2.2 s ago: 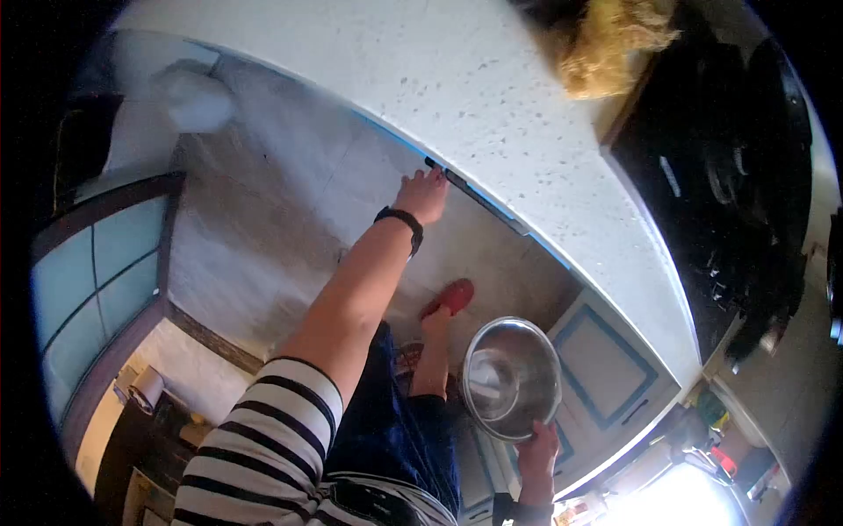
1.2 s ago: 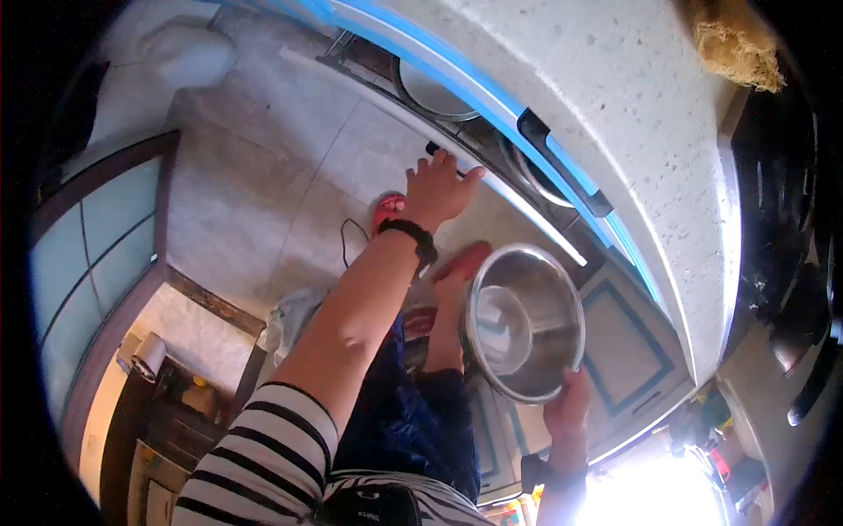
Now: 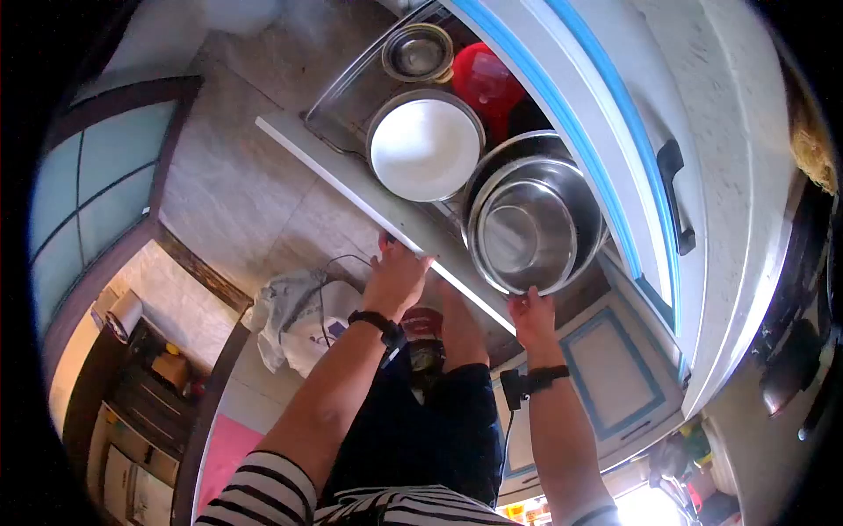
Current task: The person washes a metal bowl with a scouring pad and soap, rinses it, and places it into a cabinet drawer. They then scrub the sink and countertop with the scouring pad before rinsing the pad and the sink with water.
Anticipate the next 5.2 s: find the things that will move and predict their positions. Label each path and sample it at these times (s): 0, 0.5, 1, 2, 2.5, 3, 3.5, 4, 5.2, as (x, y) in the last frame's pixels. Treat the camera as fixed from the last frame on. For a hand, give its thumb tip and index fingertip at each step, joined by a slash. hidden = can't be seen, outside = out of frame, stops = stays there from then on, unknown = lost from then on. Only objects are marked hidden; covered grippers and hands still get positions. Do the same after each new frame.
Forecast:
stainless steel bowl: (524, 237) (546, 215) hidden hidden hidden hidden hidden hidden hidden
cabinet drawer with black handle: (402, 237) (413, 227) (529, 163) (620, 319) hidden hidden hidden hidden hidden
orange dish soap pump bottle: hidden hidden hidden (515, 525) (515, 525) (515, 525) (515, 525) (508, 523) outside
left hand: (426, 263)/(419, 253) (438, 254)/(433, 246) (528, 209)/(525, 198) (586, 346)/(576, 324) (604, 469)/(605, 457) (606, 503)/(603, 496) (628, 496)/(624, 491) (616, 502)/(614, 494) (613, 501)/(612, 492)
right hand: (532, 288)/(532, 286) (546, 296)/(535, 290) (562, 404)/(554, 396) (487, 512)/(487, 506) (489, 508)/(488, 502) (510, 524)/(503, 518) outside outside (538, 509)/(529, 513)

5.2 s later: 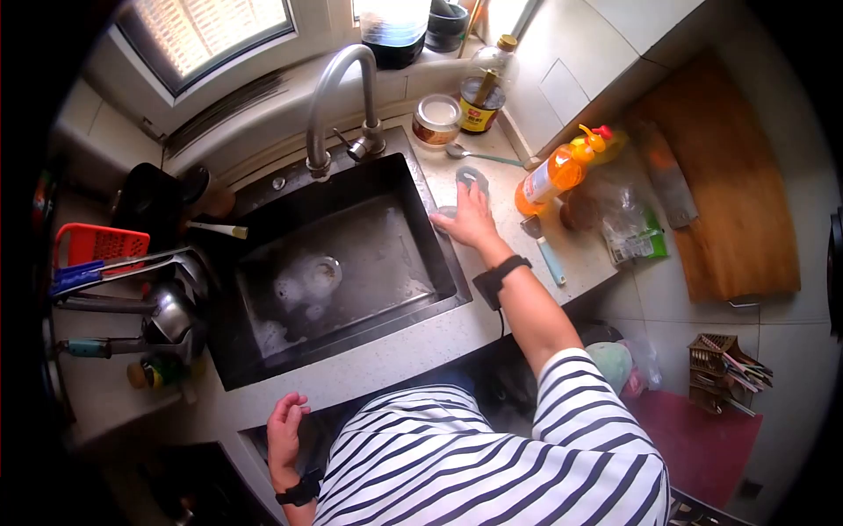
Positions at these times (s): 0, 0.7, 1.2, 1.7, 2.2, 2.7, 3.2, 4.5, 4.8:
gray mesh scouring pad: (465, 191) (355, 255) (445, 193) (496, 240) (399, 285) (301, 318) (296, 317) (306, 323) (309, 325)
left hand: (296, 405)/(298, 395) (300, 417)/(301, 408) (300, 421)/(301, 412) (292, 409)/(296, 400) (301, 360)/(307, 344) (286, 329)/(284, 307) (281, 333)/(272, 314) (298, 339)/(286, 346) (302, 341)/(294, 333)
right hand: (442, 215)/(466, 183) (372, 244)/(362, 241) (442, 215)/(439, 196) (487, 249)/(495, 240) (421, 312)/(405, 282) (315, 331)/(311, 314) (298, 332)/(301, 314) (309, 336)/(314, 322) (311, 332)/(319, 319)

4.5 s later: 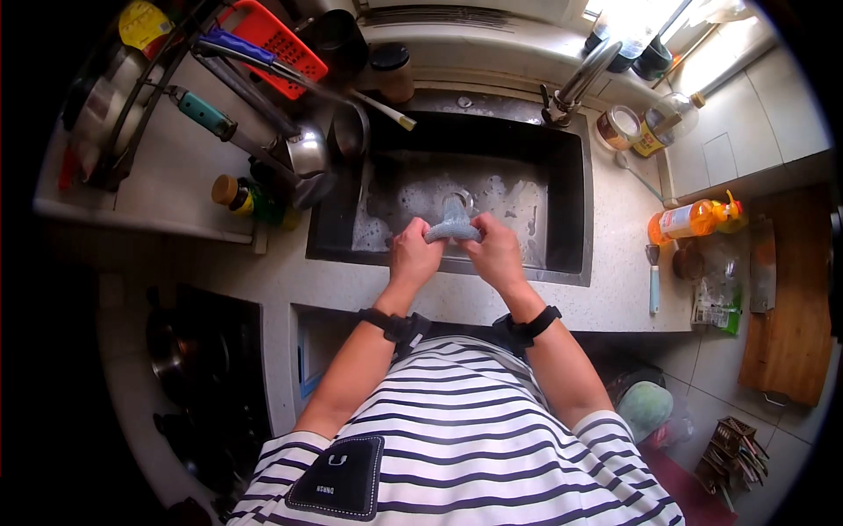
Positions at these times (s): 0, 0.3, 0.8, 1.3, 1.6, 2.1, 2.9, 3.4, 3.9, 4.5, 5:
left hand: (445, 236)/(428, 237) (450, 239)/(444, 228) (441, 245)/(439, 232) (438, 236)/(426, 230) (448, 245)/(444, 234) (439, 247)/(439, 229) (436, 237)/(423, 233) (450, 254)/(447, 239) (434, 236)/(423, 227) (453, 253)/(444, 226) (436, 238)/(422, 231)
right hand: (462, 237)/(474, 228) (462, 236)/(475, 228) (460, 245)/(461, 228) (462, 237)/(472, 231) (464, 238)/(475, 230) (464, 248)/(465, 228) (452, 249)/(456, 236) (468, 245)/(470, 230) (462, 243)/(467, 227) (474, 238)/(480, 226) (456, 253)/(455, 229)

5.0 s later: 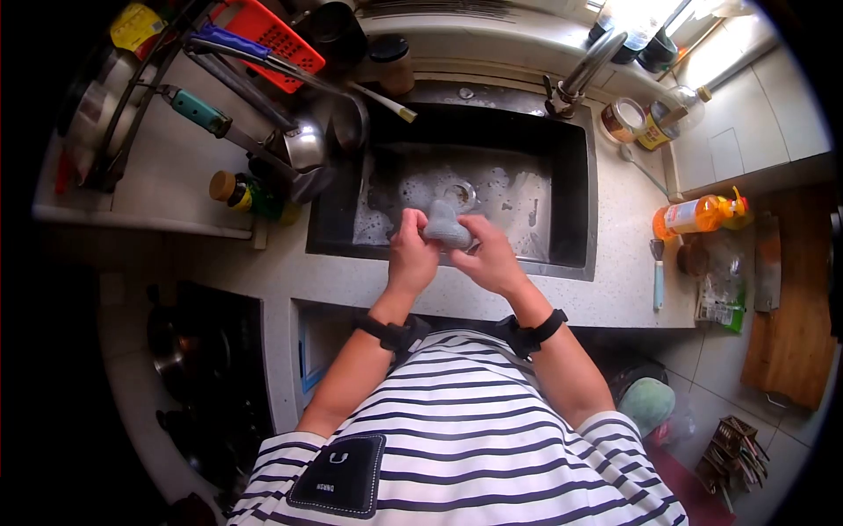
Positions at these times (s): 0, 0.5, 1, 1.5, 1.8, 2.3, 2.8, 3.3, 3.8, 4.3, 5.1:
gray mesh scouring pad: (447, 229) (458, 226) (448, 225) (458, 234) (424, 252) (284, 276) (357, 230) (453, 248) (426, 285) (578, 241) (601, 252)
left hand: (436, 232)/(422, 225) (451, 244)/(444, 217) (435, 233)/(427, 220) (450, 243)/(442, 231) (421, 250)/(420, 236) (294, 283)/(280, 276) (367, 239)/(348, 228) (453, 256)/(445, 240) (395, 281)/(402, 276) (337, 263)/(341, 258) (345, 269)/(348, 264)
right hand: (457, 248)/(456, 223) (468, 233)/(483, 222) (464, 241)/(467, 221) (466, 239)/(473, 234) (436, 260)/(440, 251) (499, 254)/(500, 250) (499, 269)/(499, 265) (499, 283)/(511, 264) (424, 309)/(425, 300) (574, 247)/(582, 233) (593, 256)/(603, 246)

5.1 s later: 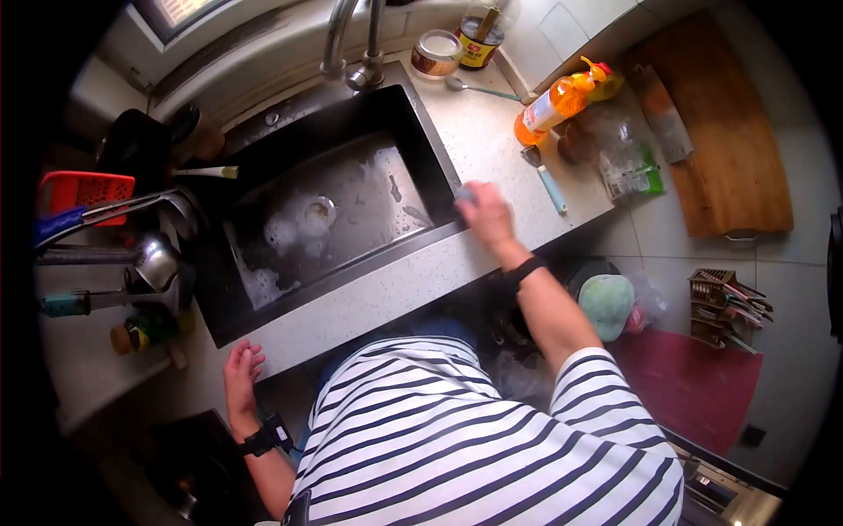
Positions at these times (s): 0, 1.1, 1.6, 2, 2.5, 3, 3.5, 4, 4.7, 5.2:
gray mesh scouring pad: (466, 195) (479, 137) (484, 98) (402, 101) (344, 168) (347, 133) (232, 133) (284, 96) (307, 96) hidden
left hand: (246, 350)/(249, 341) (251, 360)/(252, 353) (271, 381)/(269, 375) (283, 395)/(280, 389) (282, 352)/(278, 344) (267, 352)/(266, 342) (235, 369)/(234, 358) (238, 355)/(238, 344) (238, 354)/(236, 343) (253, 354)/(250, 342)
right hand: (461, 203)/(466, 187) (478, 144)/(480, 129) (471, 102)/(472, 89) (409, 106)/(405, 90) (351, 173)/(341, 158) (350, 140)/(343, 120) (243, 142)/(229, 141) (296, 95)/(289, 83) (308, 109)/(302, 94) (350, 134)/(350, 128)

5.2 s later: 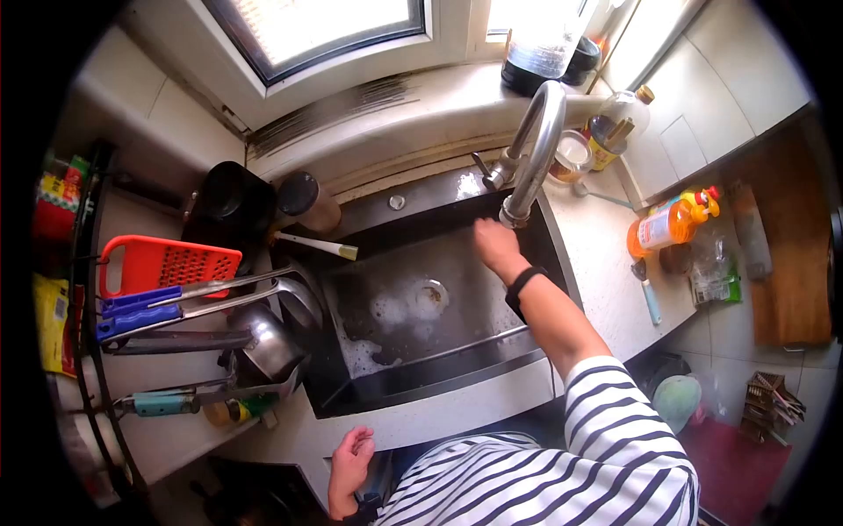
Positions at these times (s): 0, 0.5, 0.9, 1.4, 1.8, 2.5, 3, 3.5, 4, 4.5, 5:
gray mesh scouring pad: hidden hidden hidden (483, 263) (487, 263) (486, 269) (460, 313) (470, 318) (495, 326) (625, 284) (633, 268)
left hand: (370, 443)/(365, 429) (384, 434)/(379, 417) (402, 396)/(400, 382) (466, 259)/(465, 257) (478, 232)/(499, 235) (472, 243)/(484, 243) (450, 292)/(456, 289) (443, 313)/(481, 299) (397, 371)/(399, 353) (382, 389)/(383, 375) (408, 393)/(404, 379)
right hand: (480, 233)/(478, 224) (476, 193)/(475, 154) (480, 203)/(476, 173) (489, 253)/(486, 240) (488, 250)/(481, 235) (479, 252)/(472, 246) (471, 178)/(468, 163) (465, 328)/(466, 293) (499, 340)/(493, 317) (610, 291)/(630, 264) (608, 292)/(625, 268)

